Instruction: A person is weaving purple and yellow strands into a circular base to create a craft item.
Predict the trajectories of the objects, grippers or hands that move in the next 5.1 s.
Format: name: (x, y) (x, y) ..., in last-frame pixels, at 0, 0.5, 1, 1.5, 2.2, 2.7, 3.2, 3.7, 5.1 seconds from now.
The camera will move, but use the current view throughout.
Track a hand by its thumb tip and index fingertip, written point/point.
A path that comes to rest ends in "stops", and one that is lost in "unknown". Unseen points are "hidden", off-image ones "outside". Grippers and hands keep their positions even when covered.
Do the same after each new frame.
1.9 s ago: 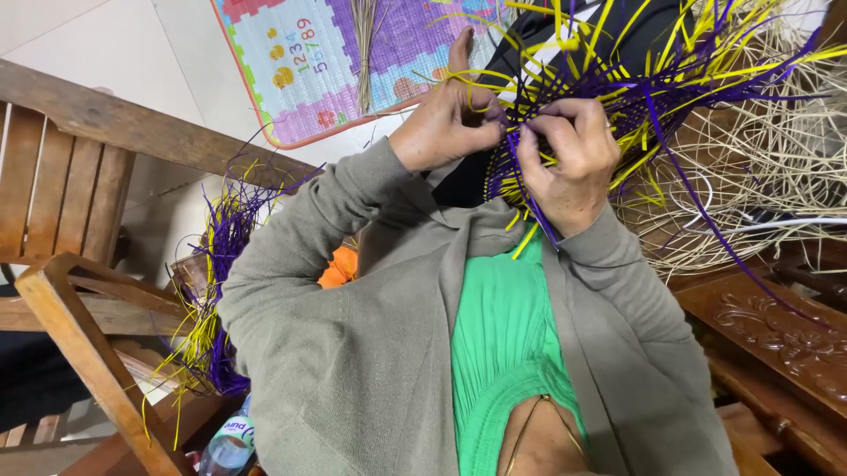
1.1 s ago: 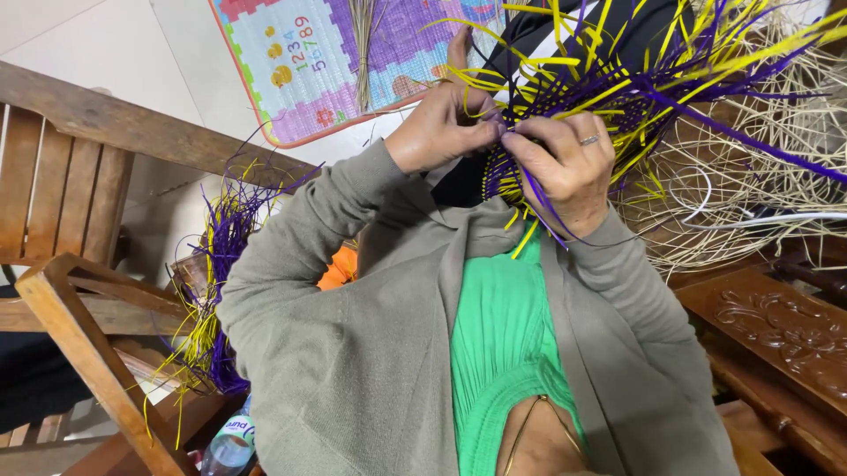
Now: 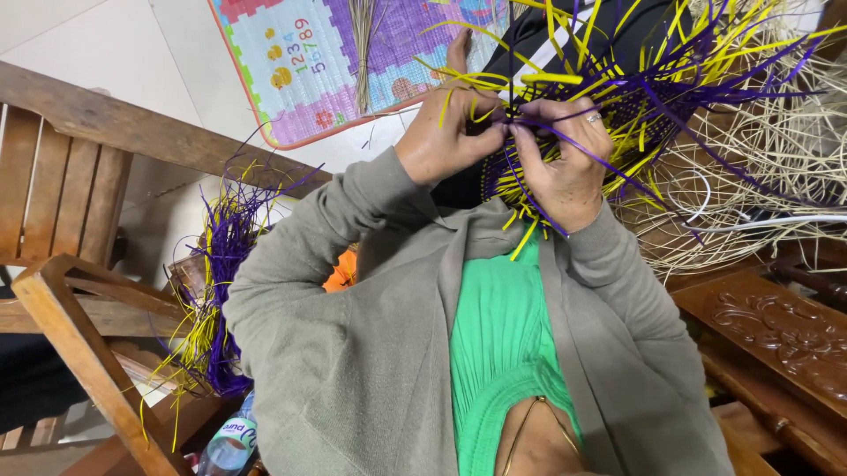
left hand: (500, 131)/(482, 135) (505, 130)/(506, 124) (502, 127)/(505, 126) (517, 127)/(517, 114) (513, 126)/(513, 135) (514, 119)/(517, 109) (520, 123)/(527, 115) (491, 124)/(487, 125) (498, 122)/(472, 124)
right hand: (517, 121)/(527, 113) (511, 129)/(510, 126) (521, 137)/(515, 136) (528, 120)/(530, 116) (523, 131)/(523, 137) (536, 133)/(535, 121) (541, 125)/(544, 126) (499, 154)/(539, 123) (510, 118)/(514, 118)

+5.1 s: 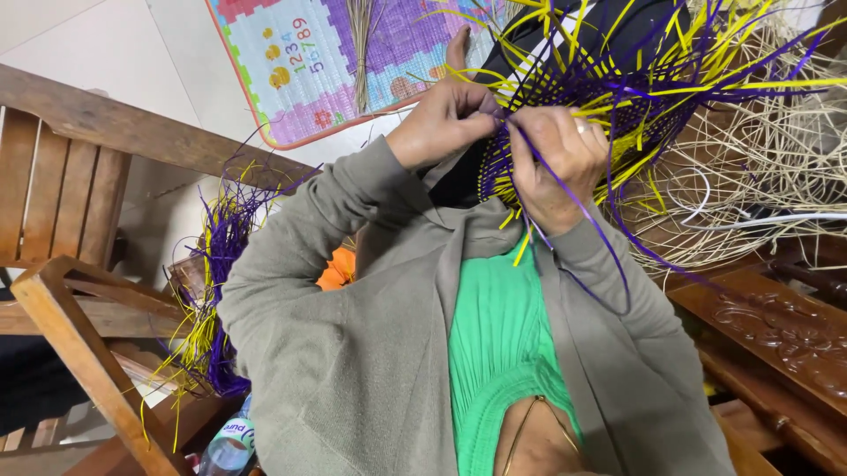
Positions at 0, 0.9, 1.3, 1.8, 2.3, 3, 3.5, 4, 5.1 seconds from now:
left hand: (498, 123)/(472, 125) (499, 120)/(480, 126) (483, 116)/(488, 130) (499, 121)/(492, 123) (494, 123)/(475, 129) (499, 122)/(478, 128) (497, 124)/(479, 132) (502, 125)/(486, 128) (506, 122)/(493, 130)
right hand: (510, 119)/(514, 119) (498, 148)/(502, 127) (496, 149)/(499, 127) (501, 149)/(504, 131) (507, 144)/(516, 122) (518, 120)/(523, 122) (741, 115)/(738, 118) (622, 320)/(615, 299) (515, 126)/(517, 123)

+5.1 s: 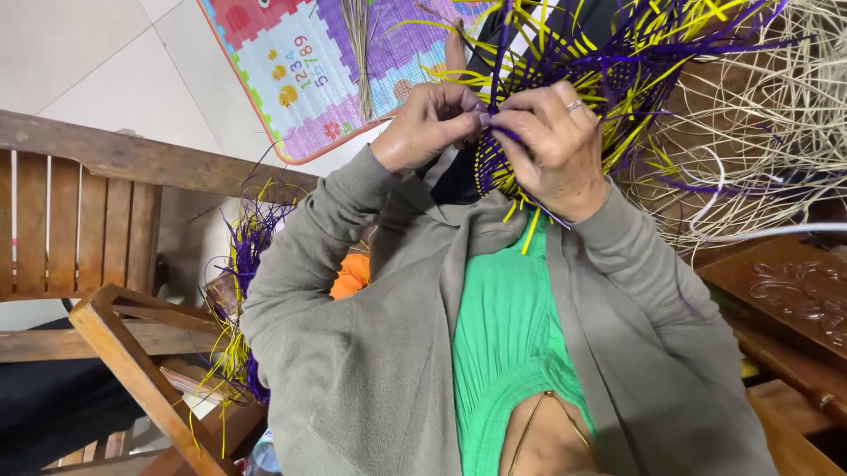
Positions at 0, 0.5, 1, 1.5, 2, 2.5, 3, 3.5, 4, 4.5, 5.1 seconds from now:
purple and yellow woven craft piece: (582, 93) (590, 95) (591, 94) (590, 93) (590, 91) (591, 89) (591, 87) (590, 91) (584, 91) (518, 123) (570, 97)
left hand: (489, 117)/(478, 125) (485, 120)/(477, 123) (490, 122)/(479, 121) (487, 109)/(479, 123) (490, 117)/(478, 122) (493, 117)/(489, 119) (499, 119)/(491, 106) (494, 121)/(508, 110) (504, 113)/(478, 127) (423, 154)/(415, 149) (482, 124)/(483, 128)
right hand: (494, 121)/(496, 117) (502, 96)/(512, 101) (508, 107)/(505, 101) (497, 120)/(498, 116) (502, 103)/(511, 102) (506, 117)/(509, 118) (522, 117)/(511, 108) (513, 116)/(512, 114) (491, 152)/(490, 151) (430, 215)/(439, 169) (512, 151)/(507, 148)

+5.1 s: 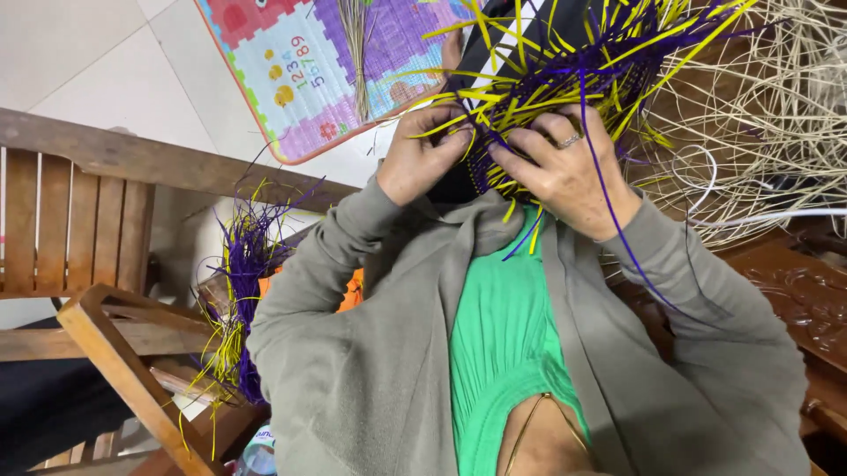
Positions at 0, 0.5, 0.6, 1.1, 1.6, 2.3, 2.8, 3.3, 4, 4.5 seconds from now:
purple and yellow woven craft piece: (562, 102) (579, 88) (594, 80) (577, 106) (571, 115) (562, 95) (566, 104) (558, 108) (552, 117) (550, 113)
left hand: (476, 128)/(476, 132) (498, 130)/(495, 135) (499, 141)/(498, 145) (495, 135)/(492, 128) (460, 142)/(459, 148) (462, 150)/(461, 149) (484, 138)/(485, 138) (472, 145)/(476, 143) (477, 156)/(479, 156) (474, 160)/(476, 163)
right hand: (505, 155)/(500, 152) (517, 163)/(515, 138) (522, 167)/(516, 154) (607, 238)/(572, 192) (483, 170)/(485, 148) (488, 173)/(484, 166) (495, 144)/(491, 136) (480, 130)/(480, 133) (474, 146)/(475, 136) (474, 152)/(461, 139)

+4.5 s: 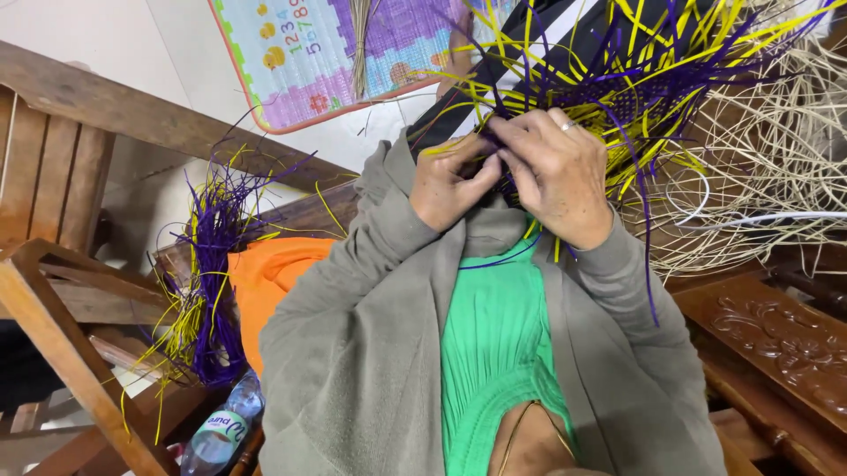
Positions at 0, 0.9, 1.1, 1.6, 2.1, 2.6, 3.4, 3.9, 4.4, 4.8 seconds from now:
left hand: (495, 156)/(497, 160) (502, 144)/(505, 145) (504, 144)/(505, 148) (493, 139)/(493, 140) (487, 125)/(492, 135) (493, 140)/(492, 132) (493, 135)/(490, 132) (500, 128)/(480, 133) (486, 131)/(477, 130) (499, 136)/(495, 134)
right hand: (501, 147)/(489, 130) (503, 174)/(503, 169) (507, 176)/(503, 172) (505, 173)/(498, 154) (498, 164)/(492, 141) (498, 164)/(494, 144) (507, 154)/(513, 126) (502, 149)/(501, 142) (522, 131)/(524, 134) (513, 151)/(511, 138)

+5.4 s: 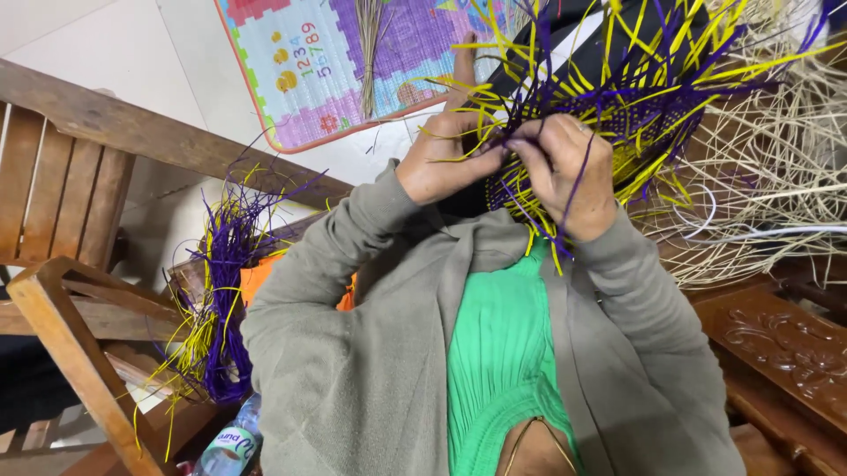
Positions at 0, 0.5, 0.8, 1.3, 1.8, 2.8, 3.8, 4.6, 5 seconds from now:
left hand: (500, 149)/(487, 147) (500, 151)/(495, 149) (510, 136)/(509, 139) (514, 150)/(510, 143) (515, 148)/(519, 136) (516, 140)/(511, 148) (520, 144)/(522, 134) (497, 138)/(482, 137) (490, 135)/(487, 73)
right hand: (512, 136)/(518, 138) (516, 145)/(515, 140) (513, 164)/(510, 163) (530, 133)/(520, 137) (527, 144)/(531, 131) (521, 171)/(522, 169) (533, 150)/(548, 148) (499, 162)/(510, 154) (500, 163)/(506, 156)

